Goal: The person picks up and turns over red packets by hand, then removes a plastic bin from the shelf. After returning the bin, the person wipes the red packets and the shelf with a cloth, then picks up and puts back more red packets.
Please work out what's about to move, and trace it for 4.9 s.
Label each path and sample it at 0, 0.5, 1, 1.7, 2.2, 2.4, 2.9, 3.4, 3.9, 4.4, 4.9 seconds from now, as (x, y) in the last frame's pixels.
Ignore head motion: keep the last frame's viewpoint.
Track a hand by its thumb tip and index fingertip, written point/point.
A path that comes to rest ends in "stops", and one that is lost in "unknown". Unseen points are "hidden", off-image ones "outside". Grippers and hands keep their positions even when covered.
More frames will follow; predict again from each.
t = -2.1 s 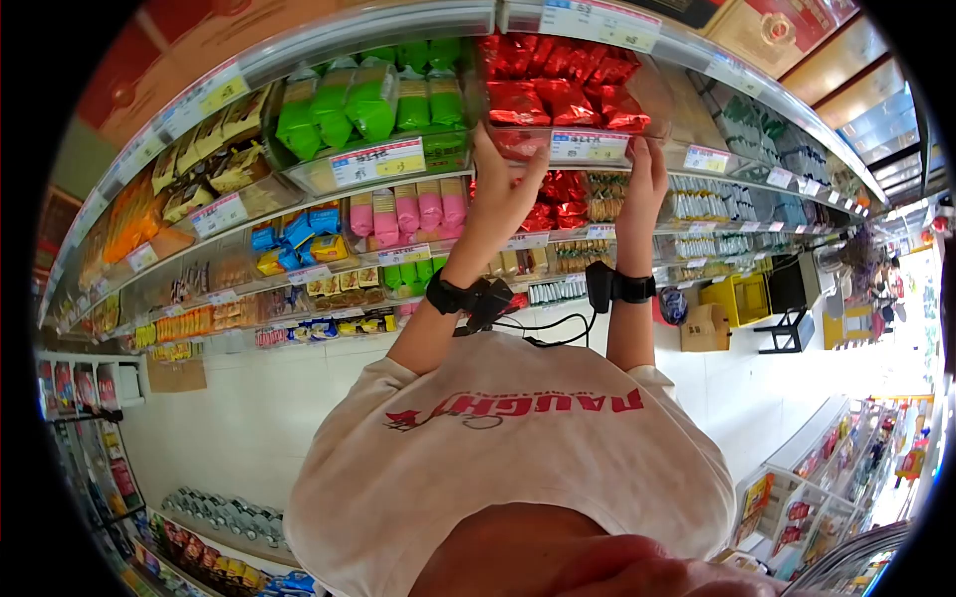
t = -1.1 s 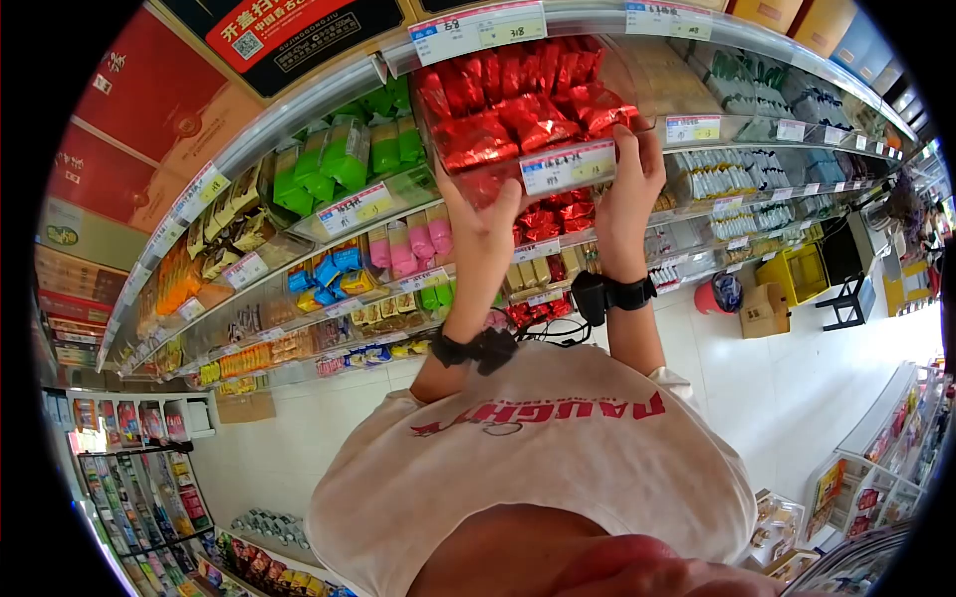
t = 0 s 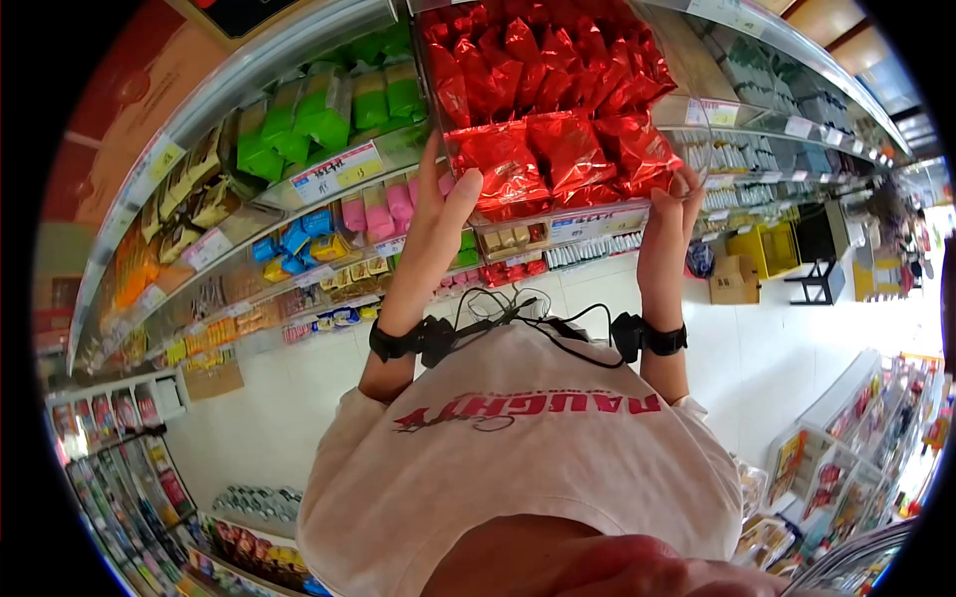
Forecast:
clear plastic bin of red packets: (550, 107) (571, 121) (569, 159) (613, 266) (585, 410) (495, 439) (241, 494) (193, 482) (142, 411) (131, 380) (130, 374)
red foil snack packet: (641, 151) (642, 169) (634, 226) (636, 362) (608, 465) (548, 482) (287, 512) (210, 485) (152, 413) (142, 394) (139, 385)
left hand: (465, 165)/(453, 135) (474, 217)/(442, 168) (477, 223)/(471, 179) (462, 277)/(480, 244) (459, 435)/(483, 393) (394, 464)/(405, 419) (255, 539)/(237, 521) (212, 513)/(203, 506) (155, 443)/(148, 438) (132, 401)/(132, 388) (123, 385)/(125, 371)
right hand: (661, 188)/(676, 161) (702, 148)/(664, 125) (681, 187)/(659, 160) (686, 352)/(688, 324) (667, 451)/(657, 416) (602, 465)/(586, 432) (285, 477)/(282, 457) (194, 459)/(195, 452) (141, 391)/(147, 387) (135, 381)/(140, 368) (135, 371)/(138, 361)

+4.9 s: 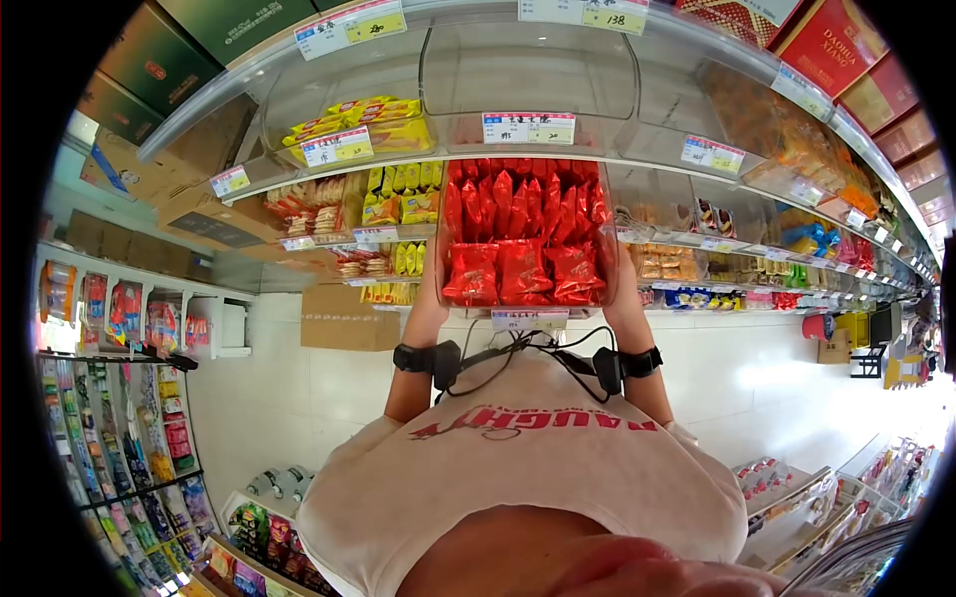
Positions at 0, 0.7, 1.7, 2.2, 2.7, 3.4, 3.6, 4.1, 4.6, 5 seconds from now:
clear plastic bin of red packets: (526, 236) (526, 189) (523, 164) (520, 169) (517, 174) (515, 174) (514, 173) (518, 165) (519, 181) (522, 182)
red foil snack packet: (575, 272) (573, 198) (568, 172) (562, 176) (558, 175) (558, 176) (556, 174) (557, 170) (557, 189) (560, 188)
left hand: (442, 250)/(448, 224) (446, 179)/(460, 171) (443, 145)/(449, 145) (445, 148)/(448, 148) (456, 153)/(457, 148) (450, 153)/(455, 153) (448, 151)/(453, 151) (455, 149)/(456, 141) (465, 158)/(458, 144) (460, 180)/(457, 151)
right hand: (614, 239)/(595, 224) (600, 170)/(583, 162) (599, 139)/(590, 135) (596, 145)/(587, 139) (582, 155)/(582, 152) (585, 155)/(584, 157) (581, 155)/(583, 156) (580, 150)/(583, 142) (576, 164)/(589, 141) (578, 200)/(591, 159)

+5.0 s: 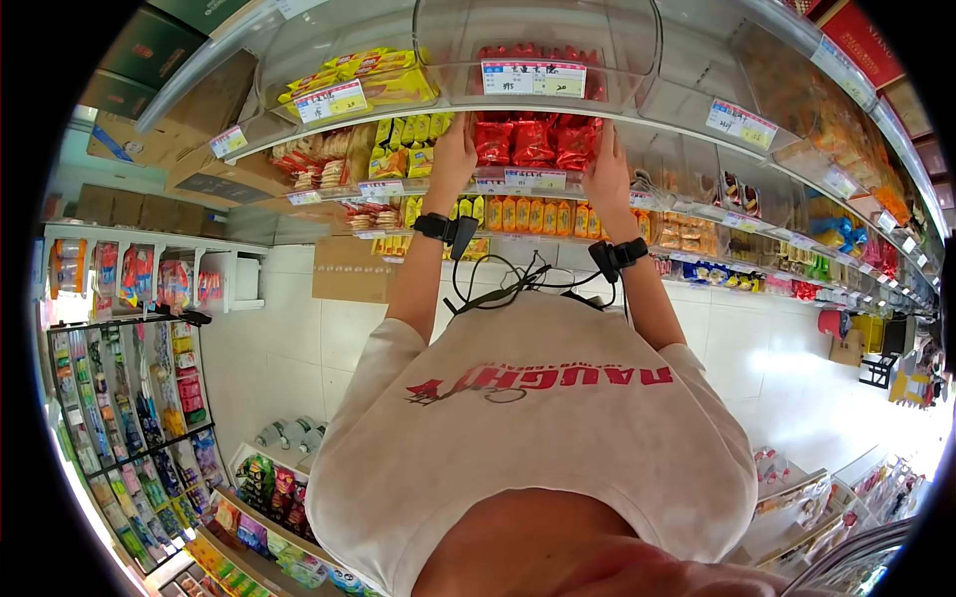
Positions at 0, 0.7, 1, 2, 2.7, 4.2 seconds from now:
gray cleaning cloth: hidden (635, 184) (644, 183) (598, 286) (563, 161) (750, 238)
red foil snack packet: (575, 146) (575, 149) (575, 149) (575, 149) (553, 149) (710, 251)
left hand: (467, 133)/(465, 103) (442, 185)/(443, 164) (456, 199)/(461, 184) (606, 256)/(607, 233) (550, 139)/(560, 140) (725, 240)/(726, 227)
right hand: (593, 160)/(609, 118) (643, 196)/(652, 171) (664, 191)/(662, 174) (613, 278)/(597, 260) (559, 185)/(564, 158) (749, 252)/(747, 229)

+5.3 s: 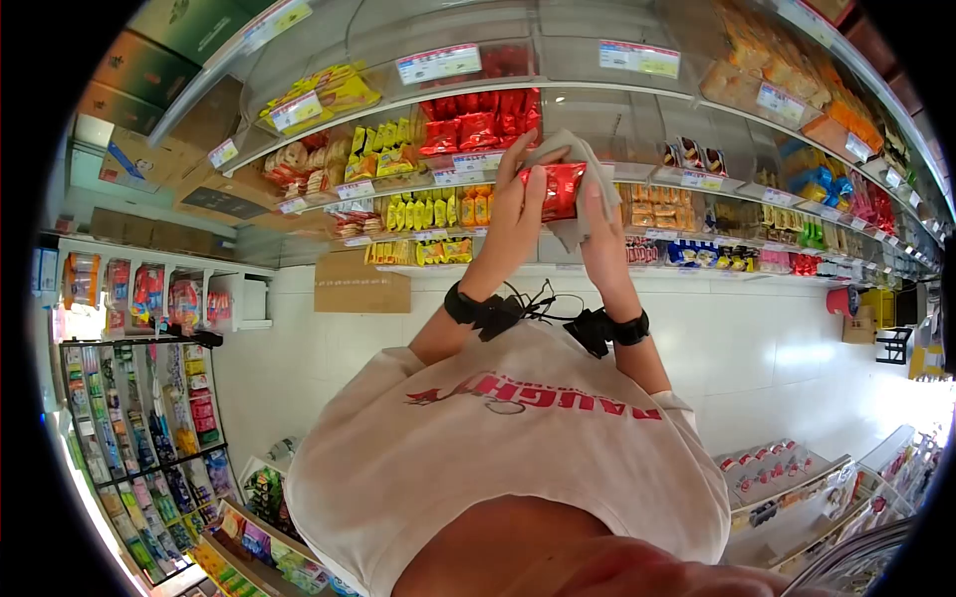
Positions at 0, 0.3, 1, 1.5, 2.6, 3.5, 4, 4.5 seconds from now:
gray cleaning cloth: (583, 173) (472, 199) (358, 252) (330, 243) (557, 234) (664, 333) (678, 319) (498, 262)
red foil snack packet: (556, 191) (434, 216) (342, 249) (299, 267) (465, 229) (629, 327) (658, 321) (465, 269)
left hand: (543, 173)/(559, 154) (410, 190)/(435, 161) (339, 219)/(384, 235) (269, 267)/(272, 256) (472, 245)/(451, 187) (625, 335)/(606, 269) (651, 338)/(661, 300) (465, 263)/(465, 233)
right hand: (584, 193)/(587, 167) (445, 193)/(454, 178) (358, 263)/(348, 232) (316, 252)/(326, 244) (557, 244)/(557, 224) (659, 332)/(652, 312) (669, 323)/(658, 304) (491, 245)/(482, 234)

